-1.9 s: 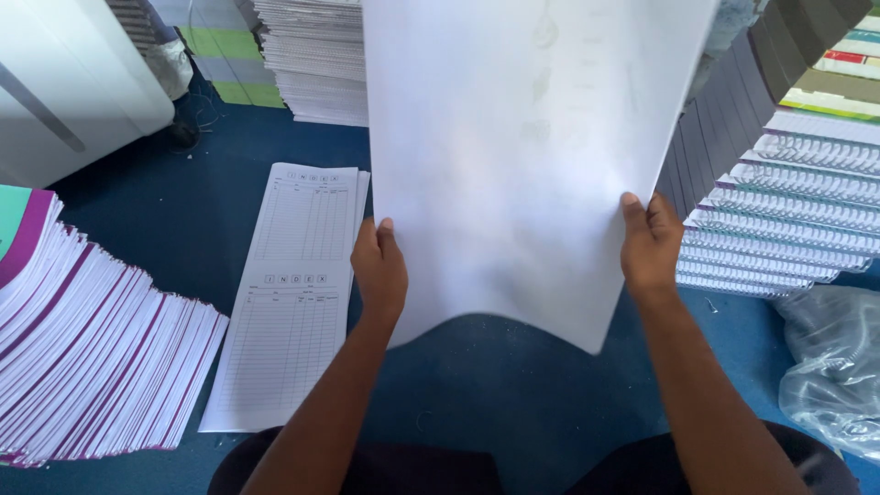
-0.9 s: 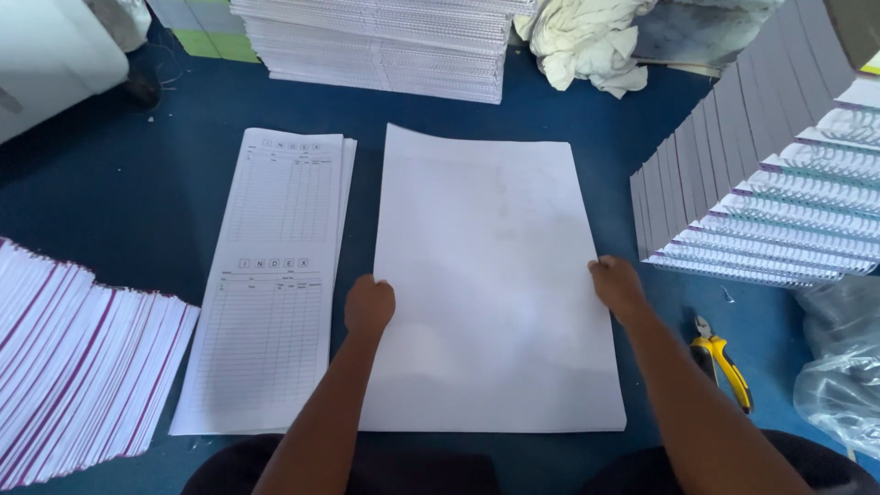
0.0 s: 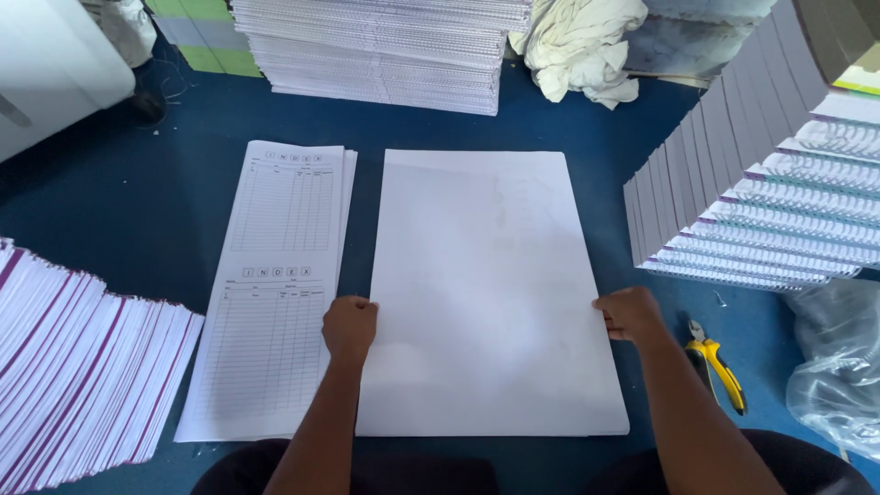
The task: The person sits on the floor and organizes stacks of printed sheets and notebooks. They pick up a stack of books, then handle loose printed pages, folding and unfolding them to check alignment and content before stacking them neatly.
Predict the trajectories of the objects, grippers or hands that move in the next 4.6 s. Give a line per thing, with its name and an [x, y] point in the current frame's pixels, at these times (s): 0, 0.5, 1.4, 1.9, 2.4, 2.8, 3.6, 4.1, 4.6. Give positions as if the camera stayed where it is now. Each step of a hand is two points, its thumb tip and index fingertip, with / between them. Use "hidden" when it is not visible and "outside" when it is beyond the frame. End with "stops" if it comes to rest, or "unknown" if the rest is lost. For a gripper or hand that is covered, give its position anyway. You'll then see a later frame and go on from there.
large white printed sheets: [484, 282] [500, 278] [478, 276] [473, 274] stops
left hand: [373, 306]/[370, 309] [401, 300]/[399, 301] [409, 308]/[412, 299] [416, 314]/[413, 303] [427, 317]/[423, 318] [419, 316]/[416, 316] [417, 316]/[413, 314] [414, 317]/[405, 304] [417, 316]/[408, 299]
right hand: [593, 304]/[599, 306] [589, 266]/[593, 274] [453, 287]/[459, 297] [433, 295]/[437, 303] [425, 287]/[435, 302] [441, 339]/[452, 336] [490, 317]/[498, 303] [501, 302]/[519, 272] [500, 306]/[517, 275]

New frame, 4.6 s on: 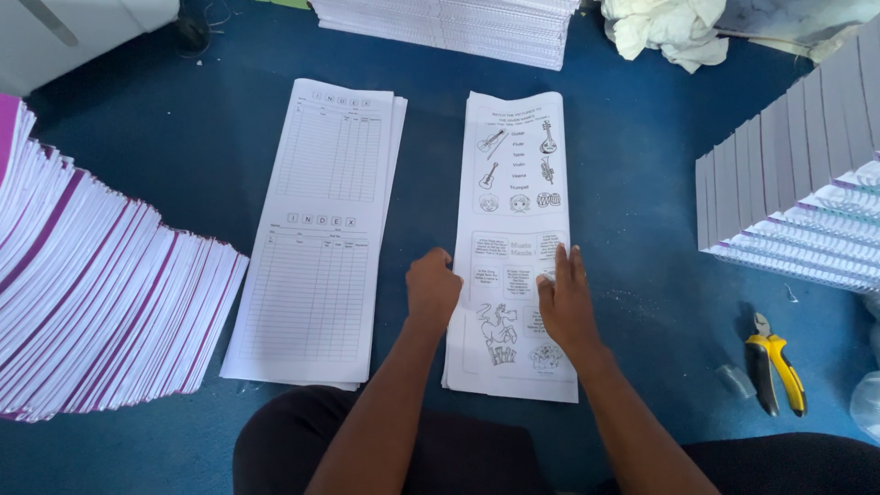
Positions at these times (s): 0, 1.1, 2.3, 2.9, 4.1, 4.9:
left hand: [456, 278]/[447, 260] [452, 276]/[448, 256] [494, 297]/[497, 246] [494, 303]/[498, 252] [496, 314]/[499, 260] [493, 307]/[498, 254]
right hand: [542, 276]/[563, 246] [540, 277]/[561, 247] [527, 262]/[562, 234] [526, 216]/[560, 188] [521, 147]/[559, 119] [518, 198]/[558, 165]

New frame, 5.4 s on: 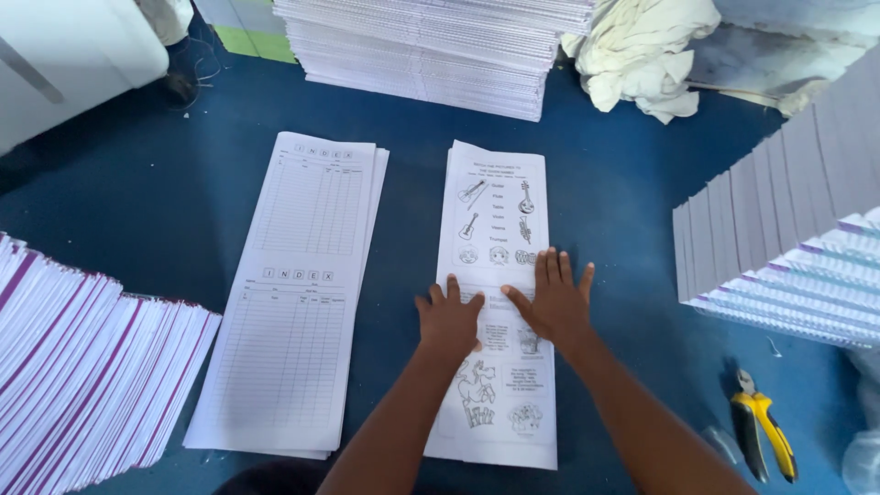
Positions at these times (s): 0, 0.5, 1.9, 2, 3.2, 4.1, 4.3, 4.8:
large white printed sheets: [494, 286] [494, 286] [493, 279] [494, 278] [487, 288] [418, 224] [353, 262] [324, 276]
left hand: [477, 347]/[479, 296] [474, 338]/[476, 291] [457, 372]/[436, 344] [458, 374]/[436, 348] [435, 341]/[427, 320] [381, 343]/[365, 330] [288, 330]/[284, 322] [234, 355]/[223, 346]
right hand: [505, 289]/[545, 251] [503, 342]/[546, 295] [506, 383]/[547, 346] [514, 367]/[555, 339] [544, 337]/[551, 323] [368, 290]/[383, 276] [327, 304]/[329, 284] [387, 366]/[387, 352]

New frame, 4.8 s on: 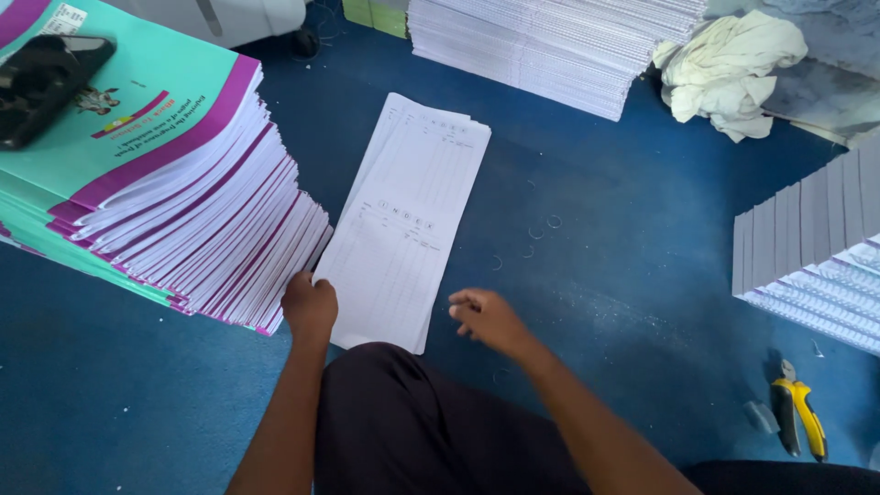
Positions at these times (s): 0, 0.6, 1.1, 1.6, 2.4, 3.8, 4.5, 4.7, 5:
large white printed sheets: [406, 224] [406, 226] [410, 226] [432, 215] [586, 106] hidden hidden hidden hidden
stack of folded index sheets: [371, 172] [371, 172] [395, 220] [418, 208] [570, 122] [585, 111] [576, 110] [579, 115] [588, 121]
left hand: [321, 275]/[310, 268] [335, 298]/[299, 292] [344, 297]/[322, 294] [396, 240]/[398, 211] [535, 81]/[531, 80] [539, 113]/[511, 102] [534, 83]/[499, 58] [534, 142]/[500, 114] [514, 215]/[488, 192]
right hand: [453, 309]/[450, 301] [423, 308]/[431, 299] [431, 313]/[440, 296] [482, 326]/[488, 281] [582, 168]/[590, 151] [683, 83]/[681, 56] [621, 142]/[626, 115] [623, 152]/[631, 122] [611, 179]/[622, 150]

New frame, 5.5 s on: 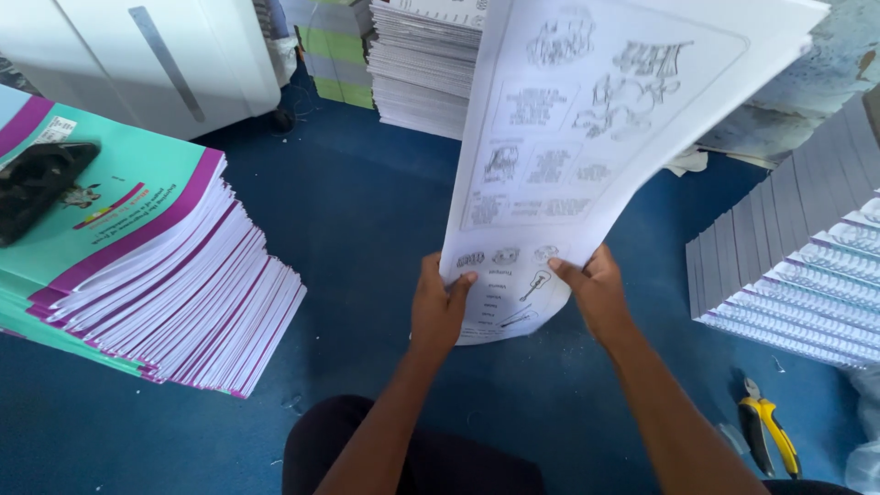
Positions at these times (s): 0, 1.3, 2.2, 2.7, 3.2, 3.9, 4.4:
stack of folded index sheets: [550, 172] [484, 295] [482, 297] [484, 298] [486, 296] [488, 296] [492, 292]
left hand: [473, 271]/[452, 256] [453, 306]/[441, 305] [442, 340]/[431, 316] [435, 340]/[437, 328] [441, 338]/[431, 321] [441, 340]/[431, 329] [451, 326]/[454, 320]
right hand: [552, 261]/[562, 236] [521, 299]/[533, 286] [510, 370]/[531, 353] [517, 372]/[537, 341] [520, 375]/[536, 343] [521, 372]/[540, 344] [562, 342]/[554, 357]

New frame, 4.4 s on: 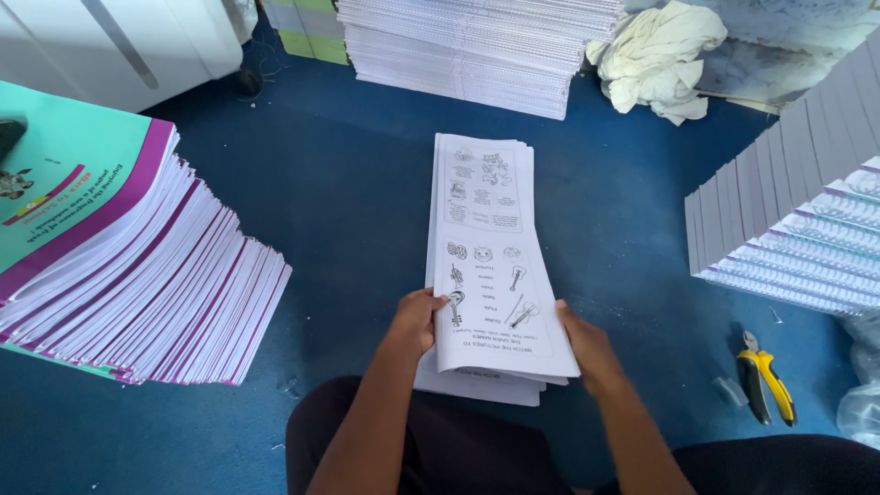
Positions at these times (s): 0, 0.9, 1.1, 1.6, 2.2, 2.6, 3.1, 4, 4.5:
stack of folded index sheets: [487, 258] [488, 262] [488, 261] [491, 260] [494, 262] [474, 255] [444, 241] [443, 251] [443, 251]
left hand: [446, 295]/[449, 289] [475, 381]/[485, 342] [469, 374]/[478, 346] [487, 352]/[479, 343] [453, 313]/[447, 302] [411, 315]/[413, 302] [391, 327]/[384, 324] [474, 323]/[426, 306] [621, 330]/[592, 297]
right hand: [560, 306]/[552, 319] [561, 310]/[549, 313] [561, 310]/[550, 314] [587, 308]/[577, 310] [545, 329]/[556, 344] [541, 330]/[544, 341] [536, 320]/[536, 321] [541, 330]/[561, 317] [659, 345]/[673, 334]

